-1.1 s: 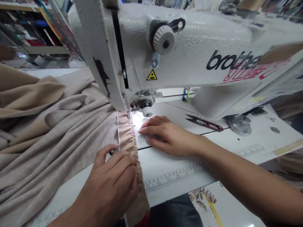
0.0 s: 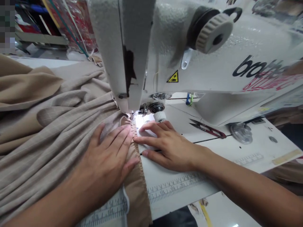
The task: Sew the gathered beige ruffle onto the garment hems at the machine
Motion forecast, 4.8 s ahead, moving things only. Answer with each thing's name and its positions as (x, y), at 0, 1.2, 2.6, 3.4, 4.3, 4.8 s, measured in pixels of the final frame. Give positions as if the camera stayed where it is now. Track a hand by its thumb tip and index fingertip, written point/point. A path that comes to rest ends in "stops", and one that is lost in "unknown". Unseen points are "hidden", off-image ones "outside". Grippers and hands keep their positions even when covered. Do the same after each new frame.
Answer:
beige garment with ruffled hem: (62, 136) (30, 145) hidden hidden hidden hidden
red and black thread snips: (209, 129) (209, 129) hidden hidden hidden (83, 171)
left hand: (137, 157)/(135, 135) (142, 149)/(134, 143) unknown
right hand: (143, 153)/(134, 141) (196, 153)/(188, 139) unknown

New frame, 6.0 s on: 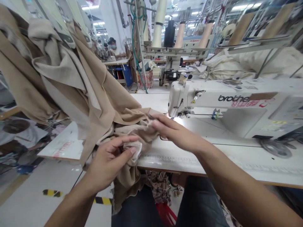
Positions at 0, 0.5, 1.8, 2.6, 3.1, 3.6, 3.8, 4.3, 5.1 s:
beige garment with ruffled hem: (102, 117) (117, 123) (117, 127) (125, 127) (125, 126) (126, 125) (126, 124) (122, 121) (109, 83)
red and black thread snips: (162, 136) (167, 162) (170, 170) (180, 170) (176, 167) (177, 167) (183, 174) (219, 160) (218, 134)
left hand: (139, 147)/(140, 137) (158, 159)/(159, 140) (163, 177)/(168, 152) (171, 175)/(176, 151) (167, 170)/(172, 146) (171, 178)/(177, 153) (169, 176)/(176, 155) (165, 166)/(170, 137) unknown
right hand: (148, 126)/(145, 124) (162, 153)/(166, 171) (161, 157)/(166, 170) (177, 160)/(171, 171) (172, 158)/(167, 167) (172, 158)/(174, 173) (181, 160)/(183, 174) (215, 152)/(207, 160) (221, 135)/(221, 132)

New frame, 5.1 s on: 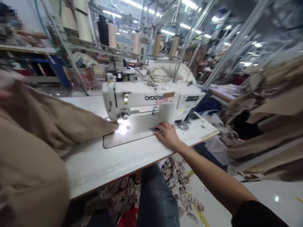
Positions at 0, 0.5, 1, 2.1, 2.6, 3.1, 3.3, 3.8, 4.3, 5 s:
red and black thread snips: (156, 130) (163, 125) stops
beige garment with checked inside: hidden hidden hidden hidden outside (38, 171) (46, 165) (55, 165) (55, 175) (67, 169)
right hand: (156, 130)/(157, 127) (174, 124)/(175, 118) (138, 143)/(139, 146) unknown

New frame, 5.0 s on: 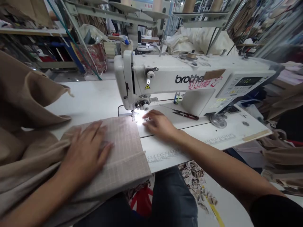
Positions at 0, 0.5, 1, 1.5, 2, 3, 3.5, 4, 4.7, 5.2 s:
beige garment with checked inside: (80, 161) (60, 167) stops
gathered beige ruffle strip: hidden hidden hidden outside outside outside (81, 164) (106, 155) (110, 207) (128, 167)
left hand: (109, 146)/(106, 130) (88, 221)/(97, 203) outside/(106, 226) outside outside unknown
right hand: (143, 125)/(141, 122) (149, 222)/(139, 203) (112, 205)/(114, 201) outside outside outside (151, 199)/(150, 198) (143, 220)/(137, 209) outside/(110, 211) (125, 163)/(129, 180)

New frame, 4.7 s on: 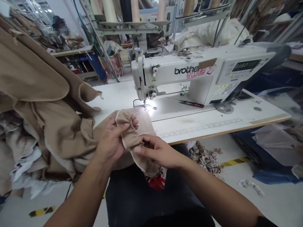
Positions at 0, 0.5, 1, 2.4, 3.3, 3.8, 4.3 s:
beige garment with checked inside: (76, 136) (76, 136) (76, 136) (120, 120) (116, 121) (115, 123) (114, 123)
gathered beige ruffle strip: (134, 142) (142, 127) (145, 117) (150, 128) stops
right hand: (132, 149)/(133, 148) (140, 124)/(143, 135) (145, 112)/(147, 119) (147, 108)/(149, 110) (148, 106)/(150, 107) (147, 111)/(145, 110) (148, 110)/(147, 109)

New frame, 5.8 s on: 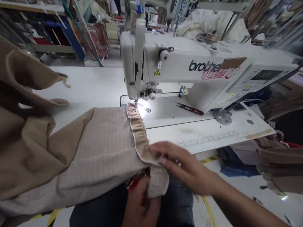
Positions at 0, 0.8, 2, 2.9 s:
beige garment with checked inside: (71, 154) (71, 154) (71, 154) (86, 130)
gathered beige ruffle strip: (143, 146) (133, 172) (141, 148) (141, 139)
right hand: (159, 160)/(146, 148) (153, 174)/(145, 160) (151, 162)/(144, 148) (145, 143)/(140, 134)

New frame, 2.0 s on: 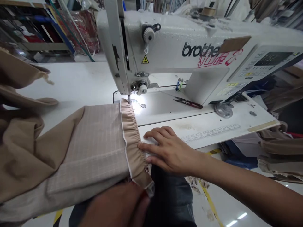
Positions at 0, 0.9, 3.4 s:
beige garment with checked inside: (66, 151) (76, 129) (65, 147)
gathered beige ruffle strip: (134, 146) (134, 137) (133, 142)
right hand: (145, 160)/(138, 146) (138, 141)/(134, 131) (142, 146)/(136, 135)

